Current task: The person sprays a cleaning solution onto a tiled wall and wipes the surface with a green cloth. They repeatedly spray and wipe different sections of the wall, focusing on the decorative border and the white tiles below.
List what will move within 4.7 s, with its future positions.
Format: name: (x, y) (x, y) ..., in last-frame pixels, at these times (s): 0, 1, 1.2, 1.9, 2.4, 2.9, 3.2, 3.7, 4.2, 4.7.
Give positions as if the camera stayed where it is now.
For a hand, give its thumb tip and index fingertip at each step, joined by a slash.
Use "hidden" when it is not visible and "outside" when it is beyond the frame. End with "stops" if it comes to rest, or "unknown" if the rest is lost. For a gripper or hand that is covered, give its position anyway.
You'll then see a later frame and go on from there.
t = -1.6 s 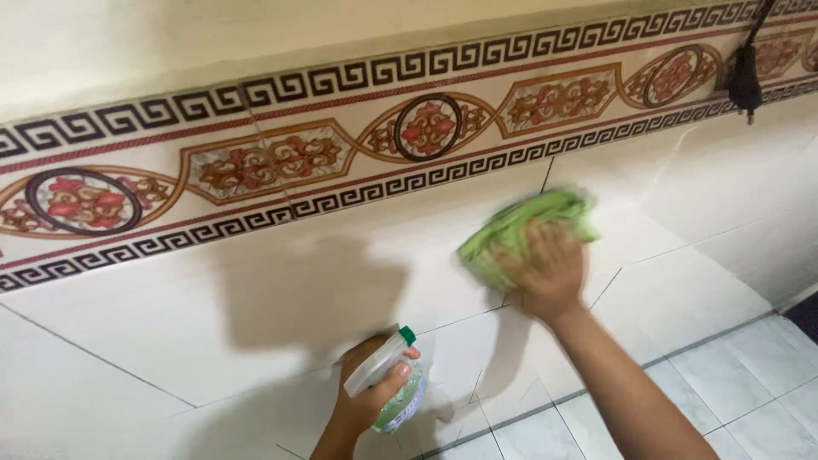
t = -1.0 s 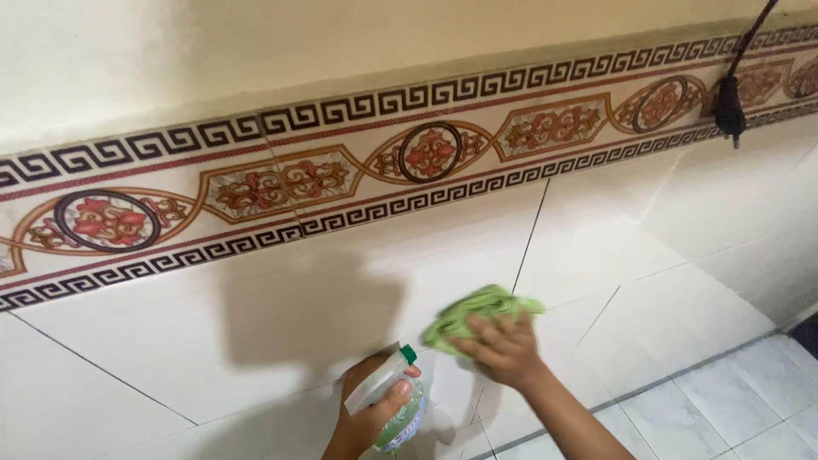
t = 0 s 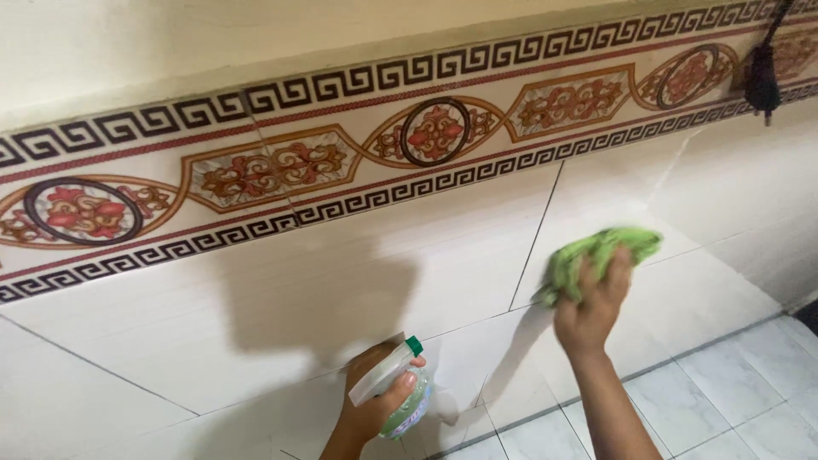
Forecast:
green cloth: (597, 261) (542, 292) (516, 312) (528, 329) (550, 324) (550, 355) (549, 421) (566, 400) (611, 407) (628, 120)
clear spray bottle with green nozzle: (397, 388) (395, 381) (381, 395) (397, 391) (416, 396) (437, 415) (479, 439) (521, 451) (523, 454) (463, 396)
left hand: (412, 382)/(420, 366) (405, 380)/(411, 362) (390, 386)/(390, 380) (407, 384)/(415, 374) (426, 386)/(430, 368) (452, 402)/(451, 389) (499, 444)/(499, 431) (554, 440)/(548, 434) (551, 437)/(550, 429) (479, 369)/(479, 359)
right hand: (569, 287)/(577, 254) (523, 315)/(522, 288) (501, 334)/(490, 318) (509, 352)/(502, 332) (529, 354)/(524, 329) (545, 395)/(538, 353) (563, 419)/(542, 398) (601, 397)/(580, 370) (696, 390)/(674, 345) (579, 186)/(628, 133)

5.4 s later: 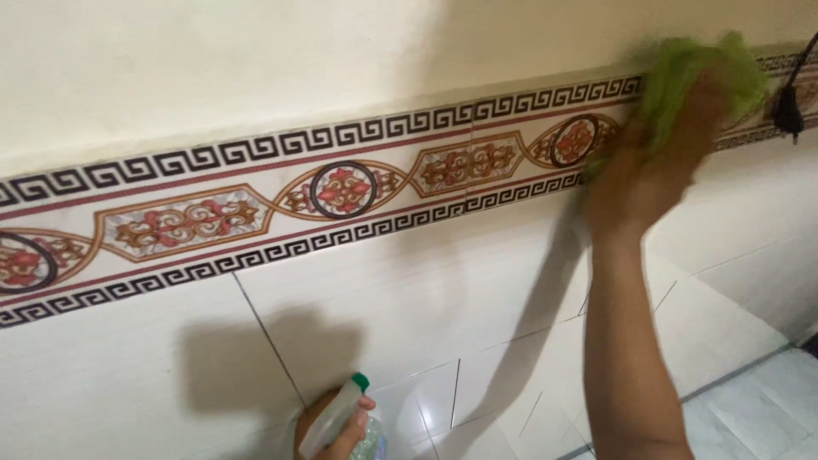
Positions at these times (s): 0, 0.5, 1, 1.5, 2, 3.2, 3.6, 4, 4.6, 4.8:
green cloth: (690, 92) (355, 261) (375, 268) (551, 208) (463, 302) (373, 357) (523, 260) (381, 377) (431, 320) (417, 359)
clear spray bottle with green nozzle: (349, 425) (287, 438) (261, 441) (295, 440) (307, 436) (296, 442) (296, 443) (295, 441) (301, 443) (301, 446)
left hand: (362, 427)/(367, 414) (294, 440)/(307, 420) (270, 442)/(288, 427) (308, 441)/(323, 425) (322, 436)/(336, 423) (310, 438)/(323, 420) (312, 439)/(323, 422) (310, 436)/(319, 418) (313, 437)/(325, 421) (316, 441)/(326, 423)
right hand: (644, 128)/(698, 83) (329, 299)/(332, 263) (353, 305)/(352, 271) (523, 250)/(556, 204) (437, 331)/(456, 296) (356, 386)/(350, 360) (494, 291)/(512, 255) (370, 400)/(355, 381) (408, 348)/(416, 320) (407, 378)/(418, 371)

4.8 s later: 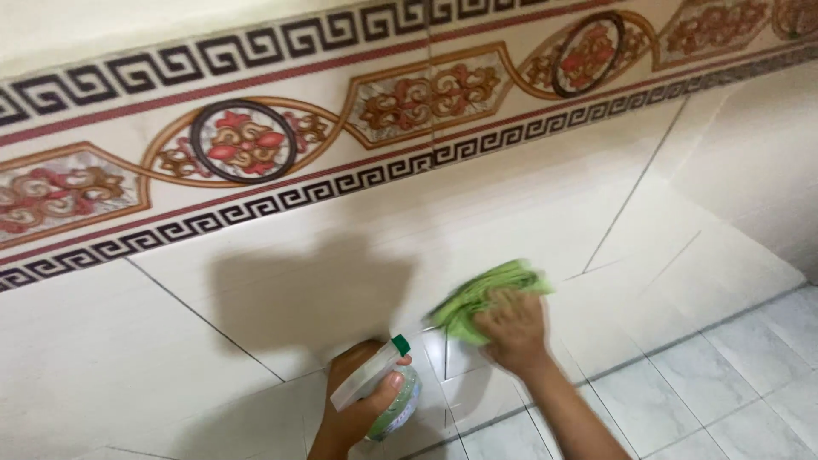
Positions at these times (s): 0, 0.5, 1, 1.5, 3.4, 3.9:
green cloth: (488, 298) (625, 226) (583, 238) (507, 253) (465, 244) outside
clear spray bottle with green nozzle: (382, 387) (389, 391) (372, 392) (378, 379) (456, 358) (511, 295)
left hand: (399, 383)/(406, 364) (408, 387)/(413, 369) (387, 391)/(398, 378) (386, 375)/(392, 360) (471, 373)/(470, 355) (550, 301)/(562, 272)
right hand: (477, 316)/(490, 309) (589, 255)/(644, 219) (544, 270)/(589, 229) (473, 285)/(497, 247) (441, 293)/(426, 255) (629, 38)/outside

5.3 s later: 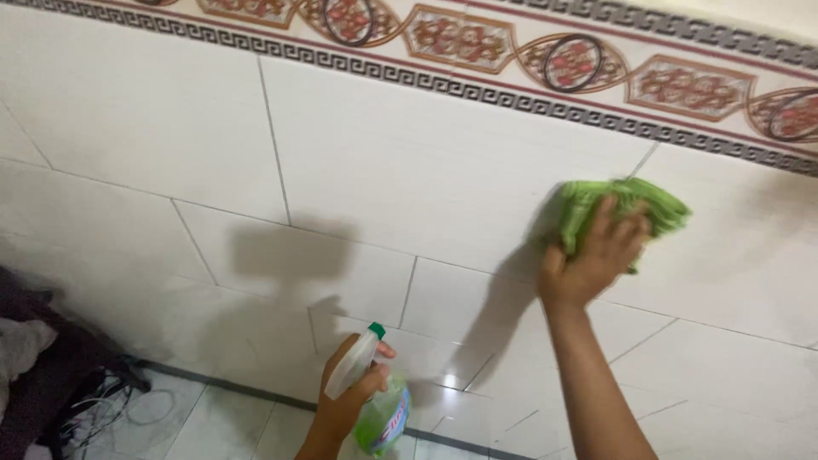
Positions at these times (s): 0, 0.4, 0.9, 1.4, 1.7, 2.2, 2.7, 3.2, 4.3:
green cloth: (620, 217) (450, 276) (721, 310) (816, 217) (609, 213) (517, 264) outside outside outside
clear spray bottle with green nozzle: (372, 391) (390, 383) (438, 365) (459, 343) (464, 343) (458, 347) (479, 340) (484, 341) (443, 336)
left hand: (381, 375)/(384, 355) (399, 375)/(407, 354) (451, 372)/(465, 363) (468, 350)/(479, 335) (467, 354)/(483, 334) (467, 356)/(476, 341) (490, 352)/(501, 337) (493, 355)/(505, 342) (456, 337)/(464, 321)
right hand: (564, 236)/(612, 199) (437, 299)/(425, 272) (673, 317)/(734, 302) (724, 248)/outside (553, 252)/(581, 207) (492, 287)/(486, 257) outside (780, 160)/outside (748, 219)/outside

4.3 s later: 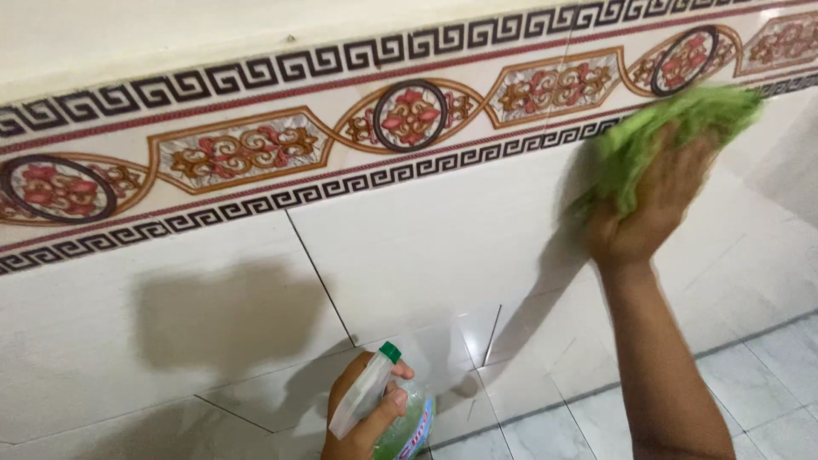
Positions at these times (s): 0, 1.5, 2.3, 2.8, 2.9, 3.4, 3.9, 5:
green cloth: (667, 138) (462, 312) (503, 294) (539, 252) (535, 258) (533, 270) (530, 273) (377, 325)
clear spray bottle with green nozzle: (387, 406) (366, 394) (338, 400) (337, 400) (337, 400) (343, 405) (351, 408) (308, 403)
left hand: (400, 402)/(403, 377) (373, 381)/(378, 357) (347, 388)/(353, 362) (344, 400)/(352, 374) (344, 399)/(353, 376) (345, 401)/(355, 377) (357, 404)/(369, 375) (307, 407)/(318, 391)
right hand: (613, 177)/(666, 132) (455, 338)/(439, 311) (469, 334)/(493, 289) (500, 277)/(519, 231) (496, 276)/(510, 242) (500, 292)/(504, 254) (494, 301)/(514, 259) (348, 358)/(346, 325)

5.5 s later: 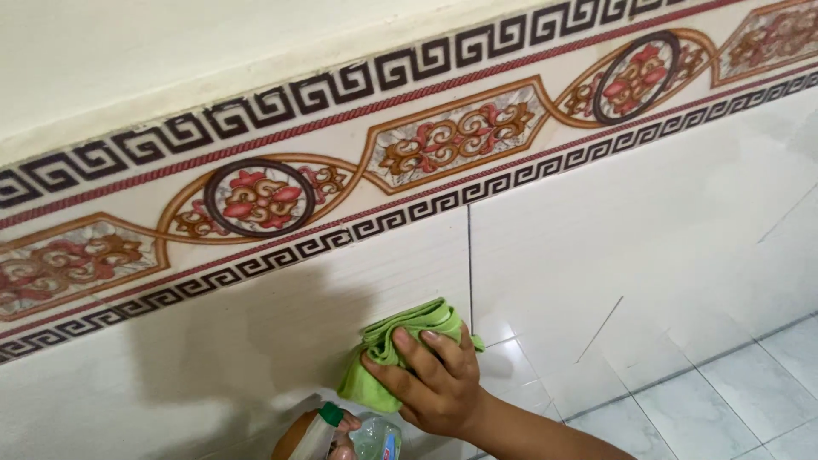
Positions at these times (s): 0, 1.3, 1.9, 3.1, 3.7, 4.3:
green cloth: (406, 351) (608, 289) (579, 304) (541, 317) (629, 274) (637, 266)
clear spray bottle with green nozzle: (349, 437) outside outside outside (475, 455) (479, 425)
left hand: (347, 450)/(345, 425) outside/(480, 458) outside outside/(459, 443) outside/(505, 426) (502, 421)/(504, 399)
right hand: (392, 372)/(368, 358) (570, 318)/(593, 273) (540, 351)/(550, 299) (501, 364)/(512, 314) (587, 304)/(612, 258) (593, 305)/(626, 249)

